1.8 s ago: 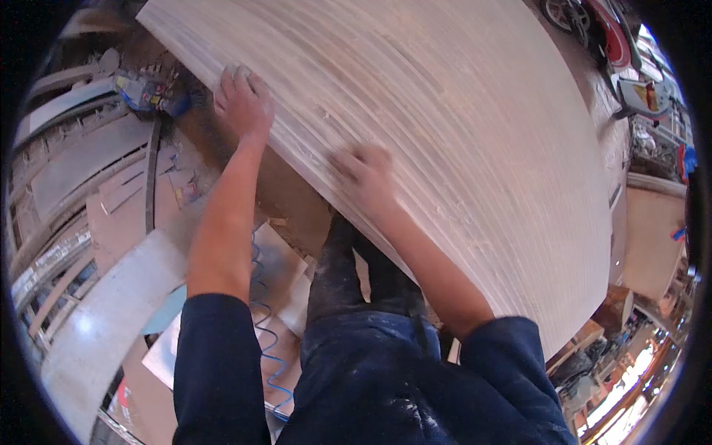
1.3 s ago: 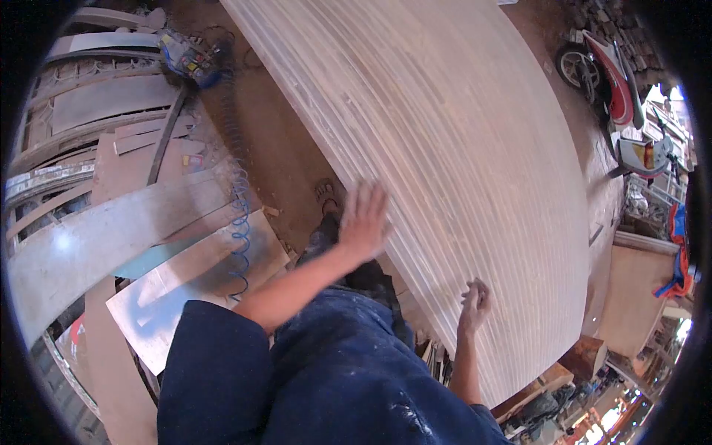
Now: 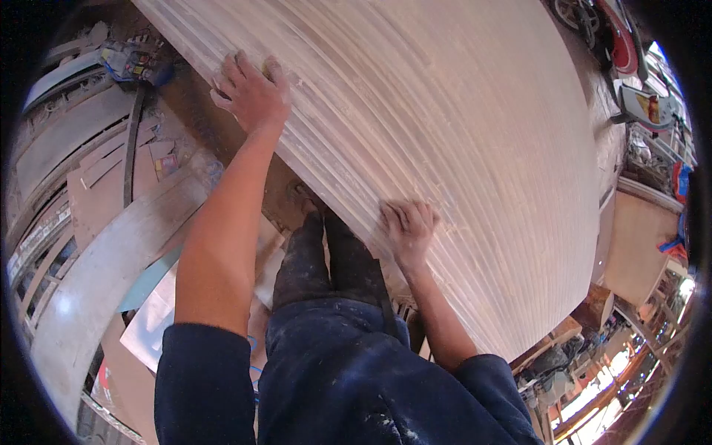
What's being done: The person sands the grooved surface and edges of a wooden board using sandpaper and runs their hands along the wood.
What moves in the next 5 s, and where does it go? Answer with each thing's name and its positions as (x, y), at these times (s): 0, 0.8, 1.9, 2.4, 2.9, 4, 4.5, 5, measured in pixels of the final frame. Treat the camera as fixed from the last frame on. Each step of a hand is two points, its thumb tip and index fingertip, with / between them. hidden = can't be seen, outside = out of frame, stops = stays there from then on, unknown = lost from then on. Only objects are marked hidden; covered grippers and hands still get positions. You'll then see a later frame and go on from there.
small folded piece of sandpaper: (389, 214) (347, 169) (403, 229) (385, 210) (267, 89) (200, 22) (318, 138) (417, 264)
left hand: (273, 61)/(239, 53) (275, 60)/(239, 50) (271, 60)/(236, 51) (249, 62)/(226, 53) (176, 15)/(165, 9) (175, 6)/(170, 9) (229, 87)/(220, 51) (350, 218)/(359, 180)
right hand: (386, 210)/(392, 204) (343, 164)/(347, 157) (389, 222)/(392, 214) (379, 209)/(383, 205) (259, 97)/(266, 76) (197, 26)/(200, 16) (310, 142)/(315, 126) (414, 265)/(421, 254)

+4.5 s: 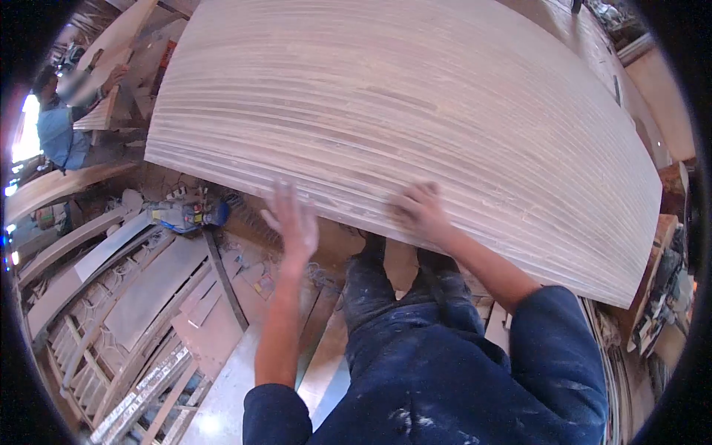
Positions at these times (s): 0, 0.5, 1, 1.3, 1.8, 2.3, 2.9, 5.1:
small folded piece of sandpaper: (398, 208) (512, 255) (409, 220) (251, 171) (271, 177) (151, 140) (310, 186) hidden
left hand: (312, 204)/(289, 181) (449, 250)/(441, 220) (350, 213)/(328, 187) (246, 172)/(228, 157) (178, 147)/(165, 146) (223, 242)/(215, 241) (282, 301)/(285, 300) (288, 299)/(287, 293)
right hand: (394, 214)/(392, 201) (510, 258)/(510, 246) (405, 229)/(401, 210) (255, 178)/(249, 166) (273, 181)/(266, 170) (148, 144)/(149, 140) (305, 186)/(304, 182) (377, 217)/(374, 209)

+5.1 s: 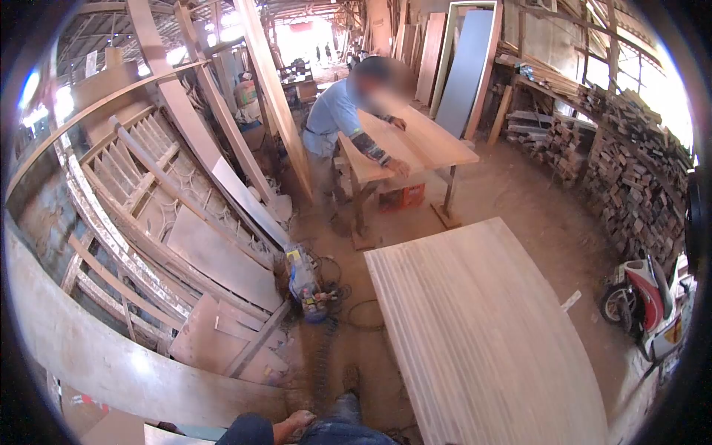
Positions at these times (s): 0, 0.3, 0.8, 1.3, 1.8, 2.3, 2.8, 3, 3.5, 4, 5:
small folded piece of sandpaper: hidden (421, 371) (384, 252) (410, 332) outside (433, 391) (377, 233) (397, 240) (408, 427) outside (394, 439)
left hand: (315, 422)/(317, 418) (303, 399)/(303, 402) (262, 403)/(264, 408) (292, 403)/(293, 406) (317, 421)/(315, 420) (307, 404)/(309, 403) (302, 320)/(301, 321) (351, 272)/(353, 261) (385, 280)/(388, 266) (419, 394)/(428, 374) outside
right hand: outside/(451, 444) (421, 369)/(422, 367) (382, 251)/(384, 250) (411, 332)/(410, 325) outside (429, 392)/(431, 386) (375, 231)/(377, 230) (394, 237)/(398, 237) (412, 422)/(413, 424) outside outside

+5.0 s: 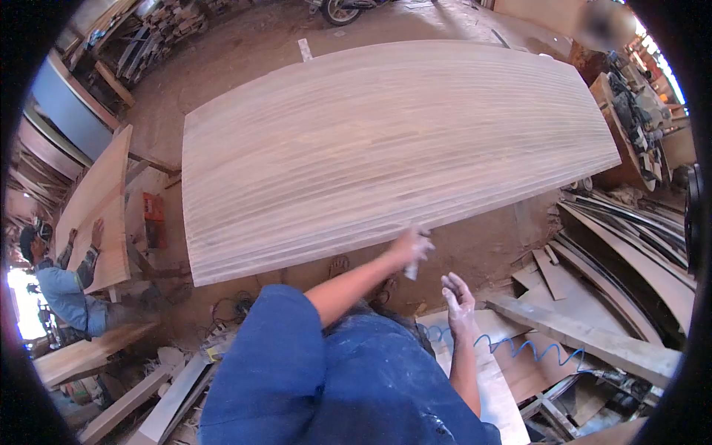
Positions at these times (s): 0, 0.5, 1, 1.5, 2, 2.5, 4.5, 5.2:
small folded piece of sandpaper: (413, 267) (309, 229) (360, 215) (403, 206) (322, 238) (516, 181) (550, 171) (612, 155)
left hand: (428, 240)/(425, 235) (311, 233)/(314, 224) (353, 226)/(359, 220) (401, 214)/(404, 209) (323, 236)/(327, 232) (519, 182)/(516, 181) (550, 173)/(552, 169) (613, 156)/(612, 156)
right hand: (446, 291)/(451, 275) (403, 301)/(406, 297) (392, 355)/(396, 354) (365, 388)/(368, 387) (363, 391)/(361, 389) (487, 327)/(488, 322) unknown

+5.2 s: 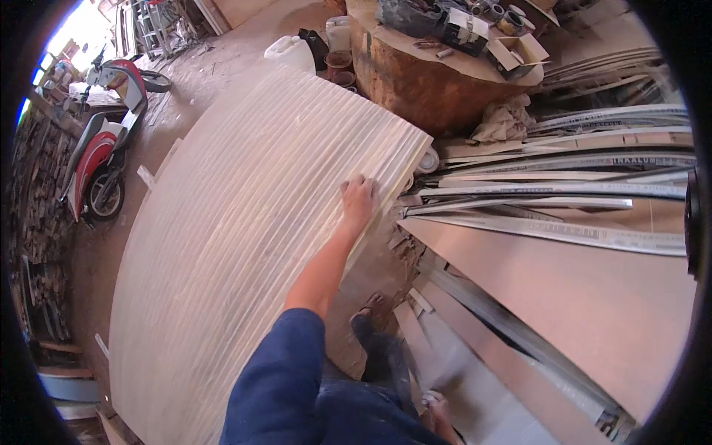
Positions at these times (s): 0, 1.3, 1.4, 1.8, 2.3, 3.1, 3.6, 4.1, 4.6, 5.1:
small folded piece of sandpaper: (372, 187) (468, 150) (460, 154) (422, 122) (392, 163) (383, 173) (370, 187) (429, 122) (404, 140) (295, 300)
left hand: (375, 189)/(373, 188) (474, 150)/(471, 138) (463, 154)/(459, 143) (416, 166)/(402, 151) (326, 290)/(307, 284) (345, 275)/(319, 272) (357, 255)/(330, 250) (359, 246)/(328, 250) (356, 250)/(328, 250) (292, 333)/(271, 332)

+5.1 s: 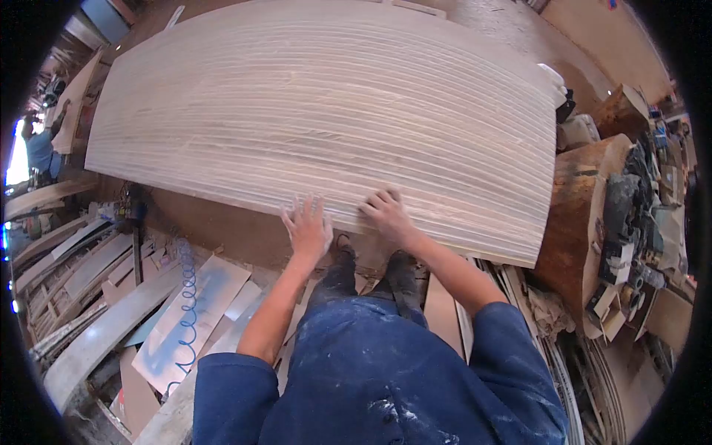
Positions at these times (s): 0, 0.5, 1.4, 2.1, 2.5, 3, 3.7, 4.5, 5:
small folded piece of sandpaper: (368, 210) (430, 228) (413, 221) (397, 214) (384, 216) (376, 214) (397, 219) (267, 193) (232, 185)
left hand: (329, 218)/(319, 197) (270, 199)/(252, 184) (318, 197)/(278, 188) (321, 204)/(291, 190) (321, 203)/(289, 190) (321, 202)/(286, 191) (320, 201)/(290, 191) (228, 200)/(220, 179) (209, 199)/(212, 179)
right hand: (369, 216)/(365, 209) (420, 237)/(417, 220) (413, 225)/(405, 217) (398, 219)/(387, 211) (391, 220)/(383, 211) (384, 218)/(375, 209) (398, 222)/(389, 214) (272, 205)/(265, 186) (236, 194)/(230, 182)

